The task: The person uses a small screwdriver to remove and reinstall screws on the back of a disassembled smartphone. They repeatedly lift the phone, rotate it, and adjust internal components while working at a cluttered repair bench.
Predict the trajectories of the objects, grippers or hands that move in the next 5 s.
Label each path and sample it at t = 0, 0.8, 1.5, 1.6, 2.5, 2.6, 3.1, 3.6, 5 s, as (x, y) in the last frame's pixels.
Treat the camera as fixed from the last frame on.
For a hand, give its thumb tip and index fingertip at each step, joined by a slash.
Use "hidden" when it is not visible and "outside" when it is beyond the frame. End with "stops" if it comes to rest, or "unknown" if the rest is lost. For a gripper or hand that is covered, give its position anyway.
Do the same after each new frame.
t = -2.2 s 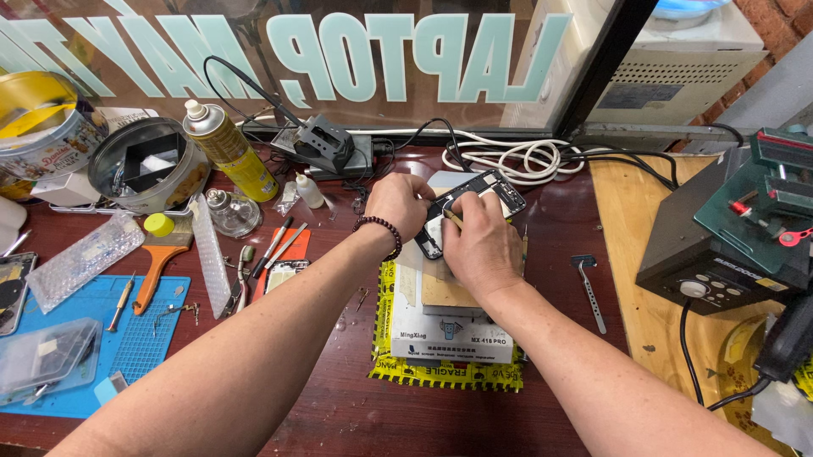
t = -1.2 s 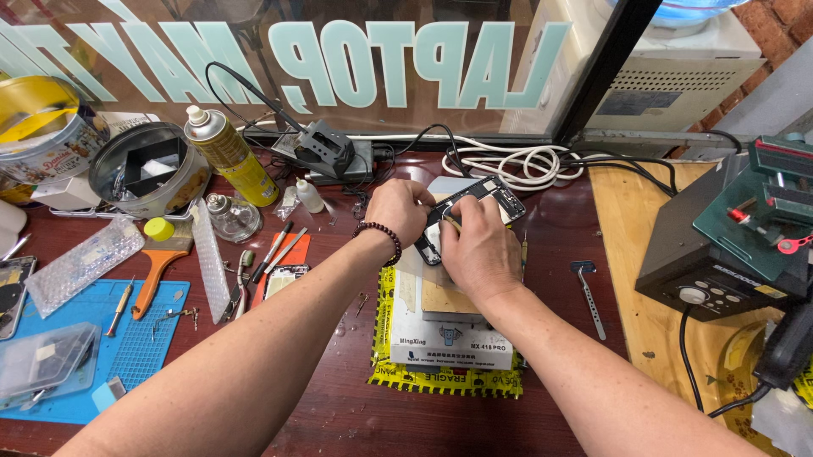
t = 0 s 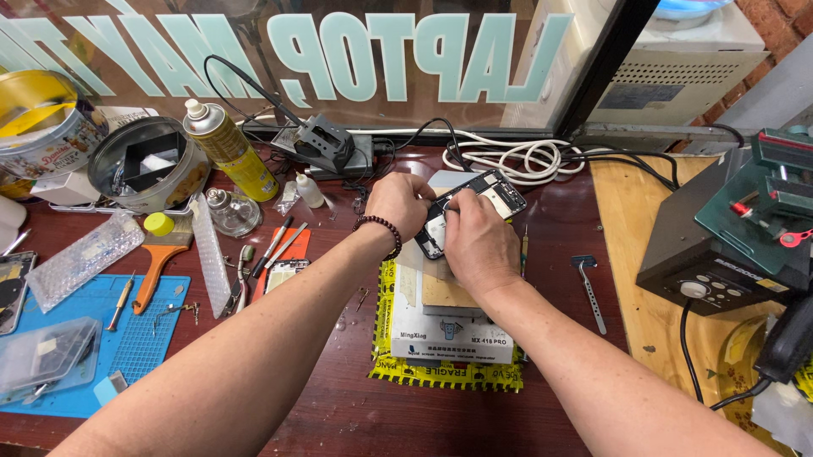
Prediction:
small brass screwdriver: (448, 213) (476, 208) (420, 215) (420, 217) (420, 273) (422, 275) (418, 274) (422, 263) (412, 215)
disassembled smartphone housing: (469, 212) (462, 214) (424, 225) stops
left hand: (425, 202)/(432, 196) (427, 206)/(431, 197) (394, 200)/(405, 196) (378, 208)/(391, 210) (377, 238)/(410, 288) (377, 237)/(412, 288) (374, 238)/(410, 285) (378, 251)/(399, 284) (379, 184)/(391, 180)
right hand: (447, 213)/(455, 206) (471, 212)/(480, 202) (431, 220)/(431, 215) (427, 220)/(432, 217) (417, 264)/(416, 242) (419, 264)/(418, 243) (415, 263)/(413, 243) (425, 248)/(429, 225) (411, 223)/(410, 209)

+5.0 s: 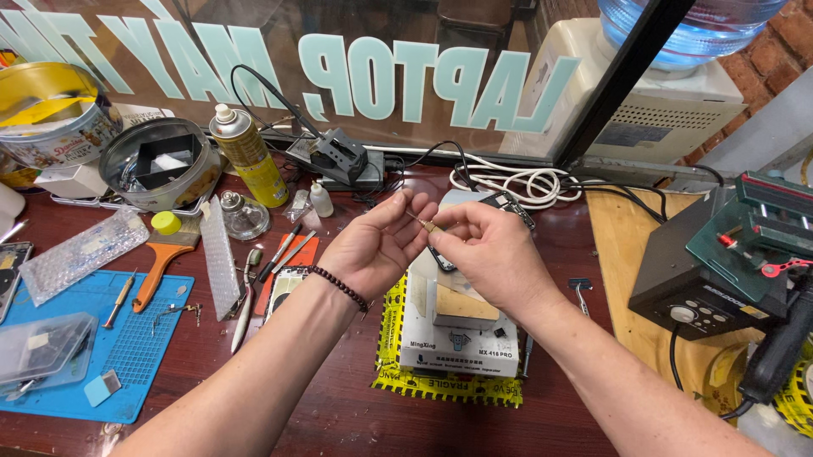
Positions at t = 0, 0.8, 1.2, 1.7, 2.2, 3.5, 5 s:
small brass screwdriver: (431, 227) (438, 206) (440, 207) (445, 208) (444, 208) (449, 218) (470, 239)
disassembled smartphone housing: (503, 212) (503, 212) (503, 212) (503, 212) (503, 212) (503, 212) (468, 228)
left hand: (396, 197)/(407, 194) (400, 185)/(414, 178) (406, 189)/(419, 181) (409, 191)/(422, 185) (412, 192)/(423, 183) (421, 199)/(432, 193) (427, 222)/(428, 213)
right hand: (431, 234)/(428, 222) (440, 210)/(437, 204) (443, 213)/(441, 204) (449, 213)/(447, 205) (451, 217)/(447, 205) (453, 223)/(451, 219) (468, 242)/(470, 242)

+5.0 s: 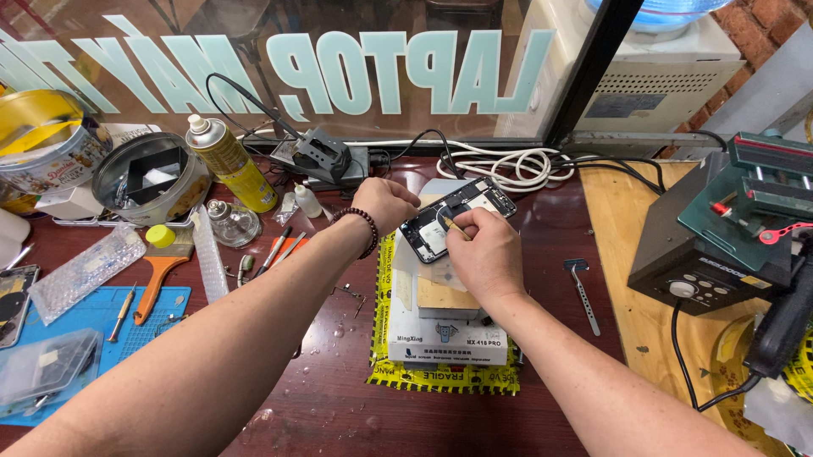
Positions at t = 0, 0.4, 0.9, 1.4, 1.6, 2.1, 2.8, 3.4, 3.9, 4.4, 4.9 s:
small brass screwdriver: (456, 228) (452, 226) (449, 224) (438, 230) (443, 230) (451, 201) (442, 229) stops
right hand: (454, 231)/(456, 232) (453, 233)/(456, 234) (450, 232)/(454, 234) (439, 234)/(443, 235) (440, 234)/(444, 235) (454, 208)/(457, 210) (442, 234)/(447, 233) (442, 234)/(445, 234) (441, 233)/(444, 233) (437, 230)/(444, 224) (437, 232)/(445, 222)

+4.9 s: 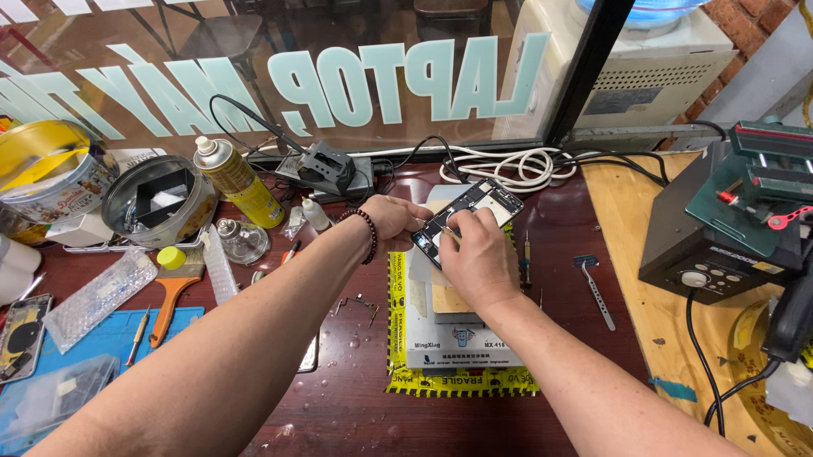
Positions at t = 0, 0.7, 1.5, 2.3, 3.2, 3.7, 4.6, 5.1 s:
small brass screwdriver: (452, 234) (448, 229) (452, 233) (449, 227) (451, 235) (450, 229) (419, 231) (436, 236)
disassembled smartphone housing: (466, 220) (464, 220) (464, 220) (467, 218) (466, 218) (467, 218) (408, 229) (408, 229)
left hand: (421, 225)/(432, 217) (424, 225)/(435, 217) (422, 226)/(432, 218) (421, 227)/(431, 218) (422, 226)/(431, 218) (420, 226)/(431, 217) (395, 216)/(399, 220) (394, 254)/(398, 262)
right hand: (446, 237)/(453, 227) (450, 228)/(454, 222) (446, 235)/(456, 223) (447, 223)/(453, 220) (444, 233)/(453, 221) (445, 233)/(451, 222) (425, 235)/(427, 222) (439, 228)/(450, 201)

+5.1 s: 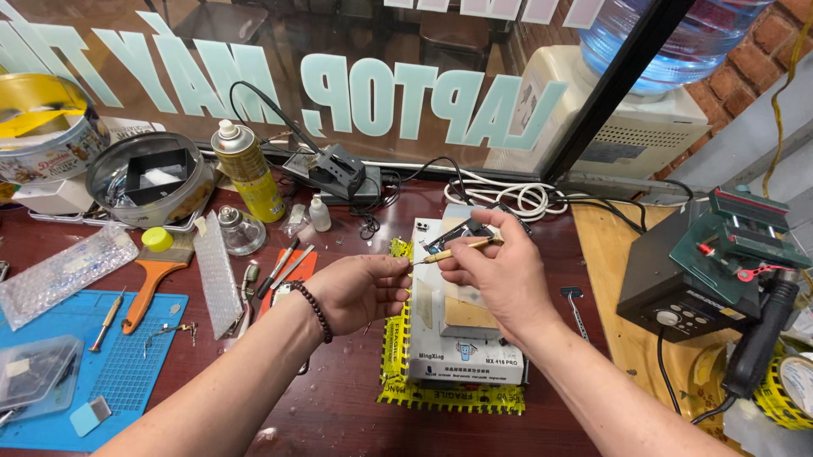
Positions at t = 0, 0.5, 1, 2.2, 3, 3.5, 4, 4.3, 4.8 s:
small brass screwdriver: (452, 251) (433, 305) (445, 279) (459, 222) (455, 232) (439, 225) (437, 228) stops
left hand: (401, 264)/(404, 272) (395, 289)/(402, 304) (379, 287)/(389, 296) (402, 215)/(410, 217) (404, 214)/(419, 219) (410, 203)/(415, 201) (411, 208)/(418, 208) (413, 210)/(421, 211) (415, 216)/(424, 217)
right hand: (458, 244)/(468, 220) (430, 305)/(428, 294) (444, 277)/(448, 264) (467, 216)/(474, 212) (457, 227)/(463, 234) (446, 229)/(441, 220) (444, 232)/(443, 230) (447, 233)/(445, 231) (449, 238)/(444, 234)

